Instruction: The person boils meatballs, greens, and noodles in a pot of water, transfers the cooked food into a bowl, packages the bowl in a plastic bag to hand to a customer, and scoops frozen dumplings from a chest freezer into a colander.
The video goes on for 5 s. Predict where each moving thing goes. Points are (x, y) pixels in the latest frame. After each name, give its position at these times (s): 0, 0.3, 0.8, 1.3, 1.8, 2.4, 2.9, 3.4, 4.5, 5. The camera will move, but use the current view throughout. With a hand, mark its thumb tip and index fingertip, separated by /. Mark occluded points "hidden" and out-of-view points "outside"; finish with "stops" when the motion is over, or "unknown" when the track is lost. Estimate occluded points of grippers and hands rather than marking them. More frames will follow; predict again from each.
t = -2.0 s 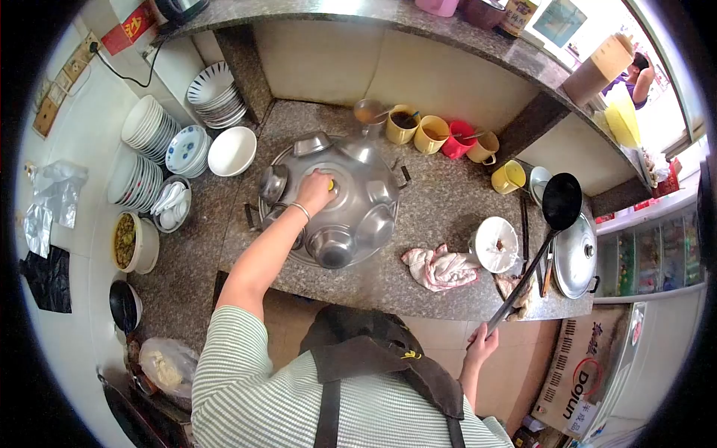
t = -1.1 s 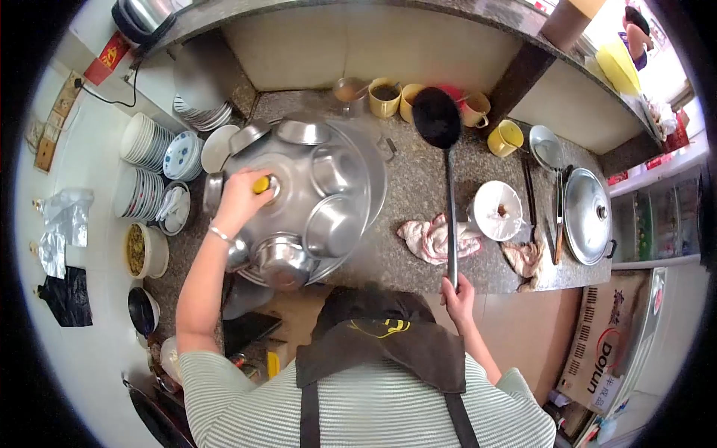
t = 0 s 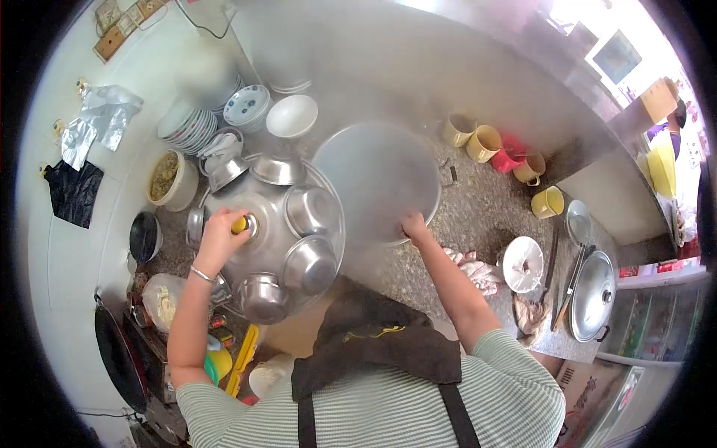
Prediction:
steel pot lid with yellow knob and attached bowls: (267, 235) (264, 236) (268, 235) (280, 243) (286, 249) (281, 244) (277, 239) (270, 236) (269, 235) (276, 240)
long black ladle: (416, 207) (392, 207) (410, 197) (502, 254) (535, 325) (545, 331) (494, 246) (411, 200) (420, 221) (516, 272)
right hand: (399, 218)/(401, 210) (406, 221)/(405, 219) (440, 257)/(435, 243) (505, 339)/(506, 320) (504, 391)/(514, 377) (495, 397)/(513, 385) (468, 349)/(485, 330) (411, 244)/(422, 229) (435, 286)/(434, 272) (499, 361)/(505, 342)

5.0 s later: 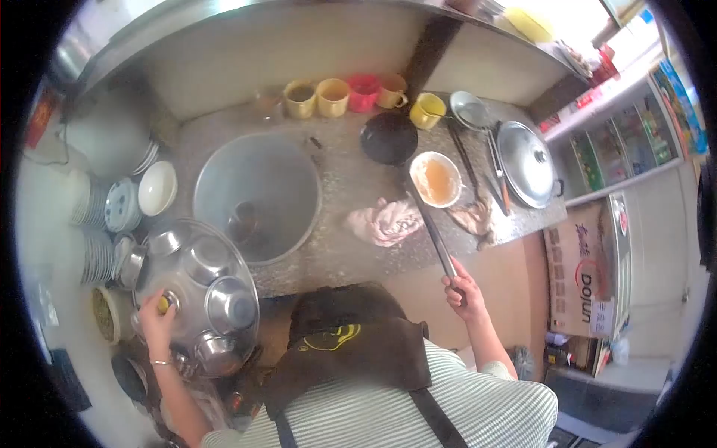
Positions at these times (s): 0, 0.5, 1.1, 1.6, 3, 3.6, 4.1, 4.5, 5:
steel pot lid with yellow knob and attached bowls: (195, 299) (196, 295) (196, 296) (195, 296) (194, 305) (190, 306) (184, 302) (185, 281) (247, 199)
long black ladle: (414, 190) (478, 214) (480, 214) (501, 154) (476, 149) stops
small steel pot with spoon: (244, 218) (244, 218) (244, 218) (244, 218) (258, 220) (242, 170) (209, 119) stops
left hand: (171, 310)/(161, 292) (170, 304)/(161, 286) (170, 304)/(161, 286) (170, 307)/(161, 289) (181, 323)/(170, 309) (179, 324)/(167, 311) (175, 320)/(164, 309) (179, 290)/(169, 275) (237, 199)/(234, 182)
right hand: (456, 278)/(451, 257) (485, 300)/(492, 280) (487, 301)/(498, 282) (502, 211)/(512, 197) (265, 229)/(272, 236) (259, 159)/(268, 157) (216, 117)/(230, 114) (241, 156)/(252, 161) (414, 242)/(412, 245)

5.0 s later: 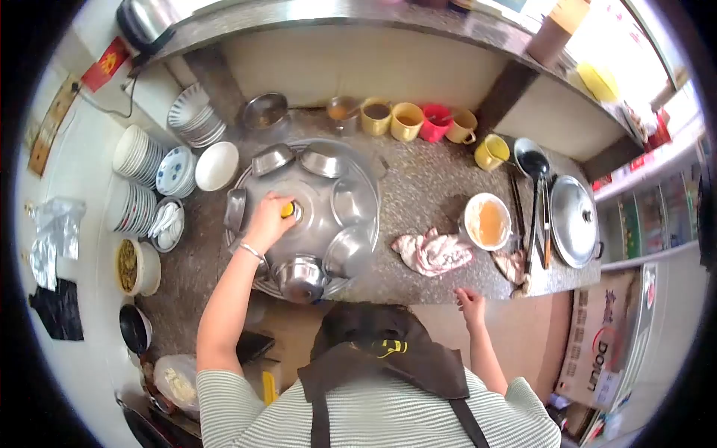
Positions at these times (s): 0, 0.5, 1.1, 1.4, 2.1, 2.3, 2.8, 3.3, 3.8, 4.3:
steel pot lid with yellow knob and attached bowls: (303, 220) (322, 199) (324, 202) stops
left hand: (292, 218)/(293, 200) (313, 194)/(314, 178) (317, 194)/(315, 177) (316, 197)/(306, 173) (550, 304)/(545, 293) (576, 296)/(571, 306) (592, 296)/(594, 309) (575, 295)/(576, 308) (569, 295)/(571, 302) (512, 284)/(514, 285)
right hand: (457, 291)/(454, 293) (466, 290)/(460, 289) (507, 291)/(496, 281) (528, 289)/(536, 287) (546, 282)/(549, 283) (625, 267)/(624, 260) (633, 262)/(631, 252) (576, 265)/(576, 261) (591, 258)/(588, 253) (537, 285)/(539, 281)

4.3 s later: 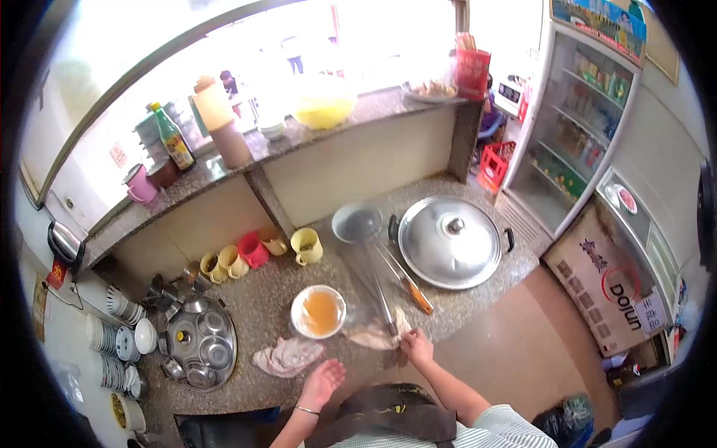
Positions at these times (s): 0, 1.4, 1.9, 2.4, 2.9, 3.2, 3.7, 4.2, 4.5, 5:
yellow plastic colander: (323, 103) (314, 49) (460, 175) (616, 263) (618, 239) (621, 207) (616, 204) (616, 188) (618, 186) (610, 188)
sliding glass freezer lid: (625, 206) (625, 206) (625, 206) (625, 206) (625, 206) (625, 206) (627, 209) (624, 210) (624, 211) (633, 228)
left hand: (325, 363)/(335, 362) (316, 97)/(304, 92) (471, 216)/(457, 208) (610, 275)/(611, 261) (617, 226)/(613, 227) (617, 200)/(613, 201) (615, 200)/(611, 202) (614, 185)/(610, 187) (617, 182)/(613, 184) (607, 182)/(605, 185)
right hand: (402, 342)/(404, 337) (502, 322)/(501, 320) (516, 317)/(515, 316) (626, 273)/(623, 272) (626, 250)/(627, 248) (636, 227)/(635, 227) (619, 181)/(618, 179) (614, 180)/(615, 179) (616, 182)/(617, 182) (624, 192)/(625, 193)

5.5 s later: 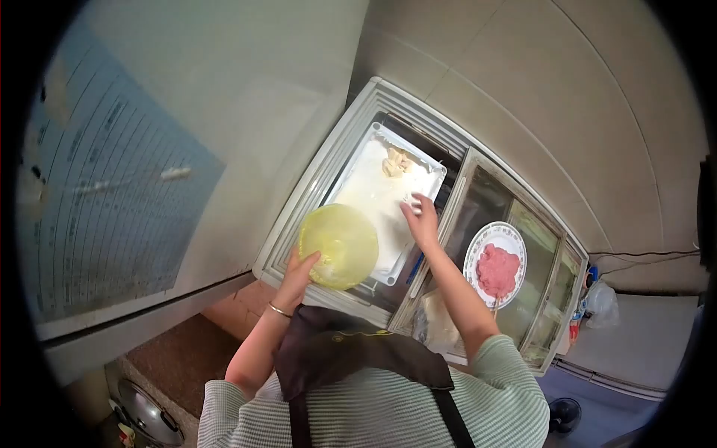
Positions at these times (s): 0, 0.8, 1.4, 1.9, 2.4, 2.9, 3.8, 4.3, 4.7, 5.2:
yellow plastic colander: (337, 246) (355, 218) (355, 218) (346, 223) (356, 245) (353, 265) (361, 270) (336, 274) (330, 294) (383, 320)
sliding glass freezer lid: (484, 274) (484, 274) (484, 274) (484, 274) (484, 274) (484, 274) (484, 274) (481, 266) (477, 262) (420, 227)
bunch of pale dumplings: (395, 164) (402, 154) (353, 209) (340, 213) (355, 256) (347, 289) (366, 284) (347, 284) (341, 301) (385, 331)
left hand: (316, 254)/(313, 241) (342, 221)/(335, 211) (339, 224)/(333, 214) (331, 234)/(320, 215) (333, 266)/(329, 241) (327, 293)/(319, 264) (336, 293)/(337, 275) (316, 299)/(316, 284) (311, 323)/(309, 304) (356, 348)/(353, 324)
right hand: (402, 207)/(414, 195) (393, 176)/(399, 163) (399, 169)/(409, 157) (399, 168)/(402, 164) (438, 274)/(438, 264) (391, 268)/(388, 263) (524, 337)/(525, 334) (527, 344)/(528, 347) (526, 346)/(521, 353) (480, 342)/(481, 344)

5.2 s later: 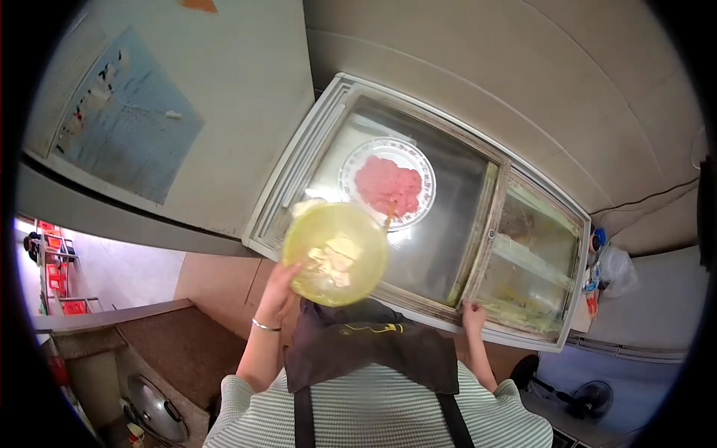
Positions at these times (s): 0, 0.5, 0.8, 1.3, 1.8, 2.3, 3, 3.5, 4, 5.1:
yellow plastic colander: (335, 253) (430, 276) (448, 270) stops
wooden filling stick: (388, 222) (388, 222) (388, 222) (375, 224) (378, 223) (372, 222) (359, 221) (327, 229) (325, 237) (366, 225)
bunch of pale dumplings: (334, 259) (427, 281) (443, 271) stops
dumpling wrapper: hidden hidden hidden hidden hidden hidden (296, 221) (299, 228) (300, 232) (273, 246)
left hand: (300, 265)/(303, 250) (409, 279)/(405, 267) (330, 240)/(323, 226) (298, 240)/(296, 226) (310, 260)/(313, 240) (309, 249)/(307, 232) (299, 236)/(300, 227) (293, 232)/(295, 224) (293, 231)/(293, 224) (270, 233)/(278, 238)
right hand: (464, 301)/(467, 305) (498, 254)/(499, 248) (405, 249)/(408, 236) (380, 243)/(380, 237) (390, 241)/(390, 231) (390, 236)/(390, 230) (377, 237)/(374, 228) (351, 245)/(348, 239) (344, 246)/(342, 243) (387, 241)/(384, 232)

